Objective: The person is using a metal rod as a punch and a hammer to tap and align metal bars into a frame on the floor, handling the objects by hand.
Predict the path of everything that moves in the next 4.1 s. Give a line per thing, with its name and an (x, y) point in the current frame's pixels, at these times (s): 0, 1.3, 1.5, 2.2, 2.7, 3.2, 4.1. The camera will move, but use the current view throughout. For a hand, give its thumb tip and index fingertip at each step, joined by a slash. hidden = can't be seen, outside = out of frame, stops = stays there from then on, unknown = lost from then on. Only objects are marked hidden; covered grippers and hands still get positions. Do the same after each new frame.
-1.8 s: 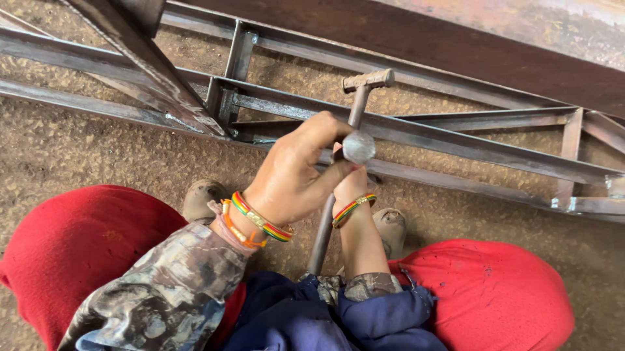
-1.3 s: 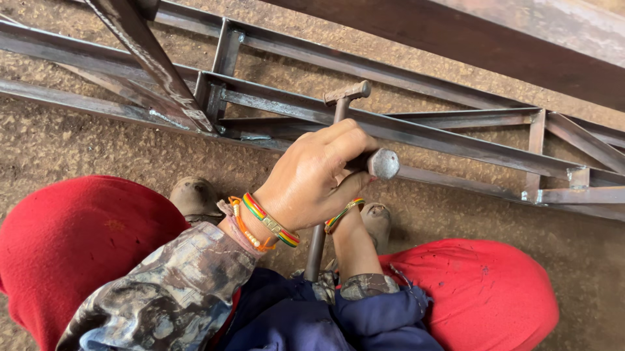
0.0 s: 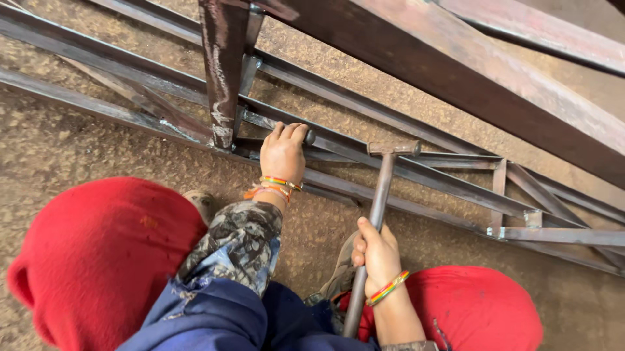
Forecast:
metal-handled hammer: (376, 219) (364, 213) (363, 213) (362, 196) (337, 204) (371, 210) (374, 210)
short steel punch rod: (279, 128) (301, 131) (305, 133) (299, 119) (295, 120) (296, 129) (292, 130)
left hand: (295, 141)/(304, 124) (312, 145)/(315, 119) (317, 151)/(325, 134) (316, 128)/(321, 114) (313, 129)/(318, 114) (315, 140)/(321, 121) (309, 144)/(320, 124)
right hand: (361, 220)/(364, 229) (347, 215)/(349, 225) (347, 216)/(348, 224) (347, 194)/(346, 210) (325, 204)/(328, 216) (360, 202)/(359, 217) (369, 197)/(366, 211)

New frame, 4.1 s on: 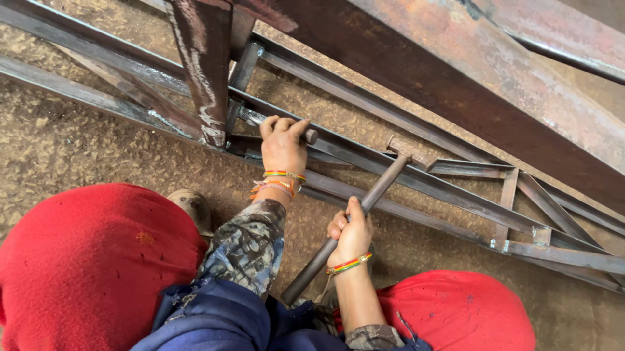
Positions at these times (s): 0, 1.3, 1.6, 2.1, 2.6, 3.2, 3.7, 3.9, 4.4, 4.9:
metal-handled hammer: (359, 210) (323, 204) (368, 210) (319, 206) (356, 211) (346, 204) (340, 212) (336, 214) (331, 217) (328, 216)
short steel punch rod: (279, 126) (280, 120) (281, 122) (278, 120) (282, 115) (280, 115) (273, 130) (283, 144) (243, 115) (267, 110)
left hand: (296, 140)/(308, 120) (296, 131)/(308, 114) (299, 135)/(314, 117) (294, 130)/(309, 114) (296, 125)/(312, 109) (292, 121)/(308, 107) (295, 144)/(295, 124) (307, 150)/(300, 129) (249, 99)/(232, 99) (283, 114)/(260, 93)
right hand: (355, 196)/(351, 210) (308, 204)/(311, 218) (363, 198)/(360, 208) (304, 203)/(307, 216) (346, 201)/(345, 213) (333, 198)/(331, 212) (333, 200)/(331, 215) (328, 201)/(325, 215) (323, 202)/(324, 212) (320, 203)/(321, 214)

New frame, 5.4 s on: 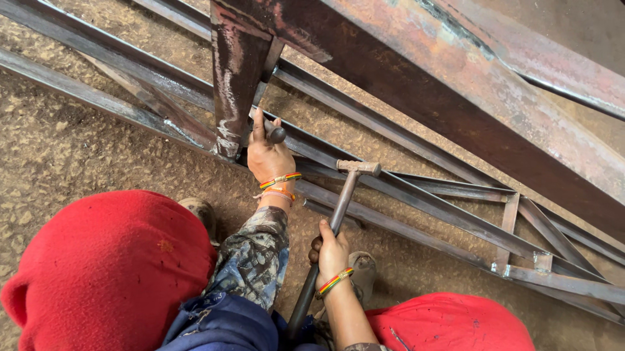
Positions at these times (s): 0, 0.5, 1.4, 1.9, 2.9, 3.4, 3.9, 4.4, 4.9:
metal-handled hammer: (332, 232) (308, 208) (339, 210) (333, 211) (334, 214) (321, 215) (343, 214) (336, 216) (357, 216)
short steel punch rod: (268, 125) (274, 121) (270, 121) (271, 128) (279, 124) stops
left hand: (278, 122)/(259, 106) (276, 130)/(265, 102) (273, 126)/(260, 101) (276, 132)/(264, 106) (285, 137)/(284, 113) (289, 134)/(291, 113) (287, 137)/(292, 113) (288, 136)/(293, 116) (285, 138)/(292, 121)
right hand: (324, 220)/(325, 230) (295, 219)/(307, 226) (321, 219)/(319, 223) (319, 214)/(317, 221) (323, 213)/(321, 224) (311, 216)/(309, 227) (331, 216)/(325, 231) (325, 212)/(323, 228) (351, 208)/(344, 222)

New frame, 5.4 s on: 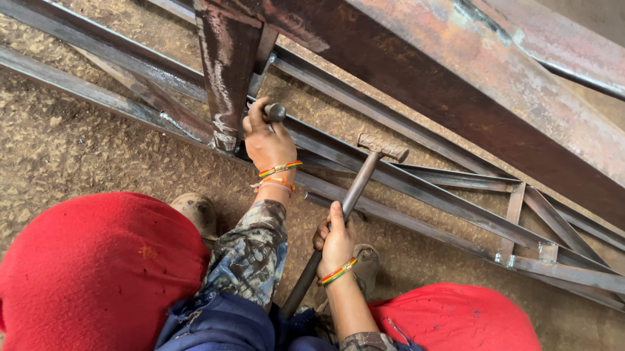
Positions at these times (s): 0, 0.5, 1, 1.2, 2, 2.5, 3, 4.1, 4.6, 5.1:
metal-handled hammer: (346, 211) (334, 207) (316, 201) (302, 203) (320, 202) (335, 200) (301, 203) (305, 202) (315, 202) (313, 201)
short steel punch rod: (268, 111) (258, 110) (265, 113) (263, 113) (274, 116) (270, 120) (264, 111) (259, 128) (254, 128) (249, 126)
left hand: (275, 120)/(264, 100) (265, 115)/(253, 95) (270, 124)/(262, 104) (275, 127)/(273, 109) (276, 128)/(270, 105) (277, 123)/(270, 111) (270, 124)/(259, 98) (268, 130)/(258, 118) (264, 130)/(253, 120) (255, 138)/(247, 114)
right hand: (337, 204)/(330, 220) (322, 210)/(317, 221) (301, 210)/(308, 208) (291, 210)/(302, 217) (303, 212)/(312, 211) (323, 206)/(320, 212) (290, 214)/(301, 219) (293, 211)/(299, 219) (304, 208)/(302, 217) (302, 208)/(300, 219)

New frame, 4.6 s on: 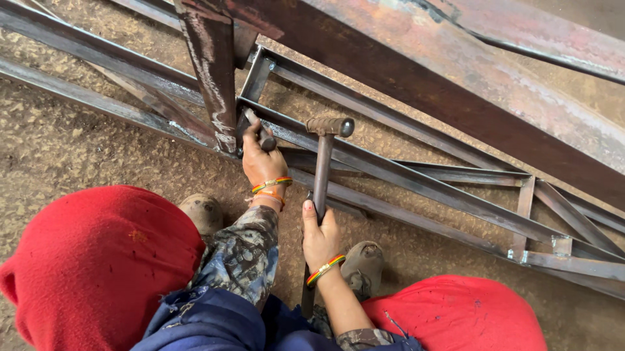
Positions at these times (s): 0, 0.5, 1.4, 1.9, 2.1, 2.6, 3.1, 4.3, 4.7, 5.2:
metal-handled hammer: (318, 198) (317, 198) (315, 201) (312, 203) (313, 203) (308, 203) (288, 206) (290, 207) (287, 212) (289, 219)
short steel punch rod: (259, 130) (253, 128) (250, 137) (254, 144) (253, 142) (246, 141) (246, 137) (247, 137) stops
left hand: (268, 131)/(257, 122) (260, 139)/(252, 116) (259, 136)/(247, 129) (261, 141)/(250, 132) (260, 137)/(251, 129) (254, 138)/(242, 131) (257, 138)/(245, 130) (252, 138)/(239, 131) stops
right hand: (307, 204)/(307, 214) (306, 204)/(305, 216) (306, 204)/(303, 220) (302, 205)/(301, 221) (302, 205)/(300, 221) (298, 206)/(302, 222) (285, 223)/(300, 228) (290, 223)/(305, 226) (288, 226)/(305, 230) (289, 230)/(302, 229)

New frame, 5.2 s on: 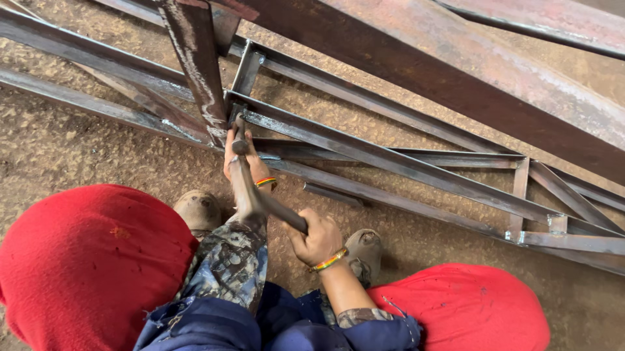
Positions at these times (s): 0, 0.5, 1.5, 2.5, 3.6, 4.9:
metal-handled hammer: (281, 213) (280, 206) (275, 212) (275, 209) (317, 192) (296, 216)
short steel punch rod: (239, 135) (240, 134) (238, 136) (231, 134) (275, 127) (249, 117)
left hand: (241, 138)/(228, 131) (244, 137)/(230, 127) (246, 137)/(233, 124) (241, 145)/(225, 133) (282, 141)/(293, 127) (263, 135)/(273, 121)
right hand: (281, 223)/(295, 222) (284, 219)/(300, 222) (272, 225)/(286, 223) (275, 222)/(294, 223) (310, 195)/(305, 205) (295, 198)/(289, 219)

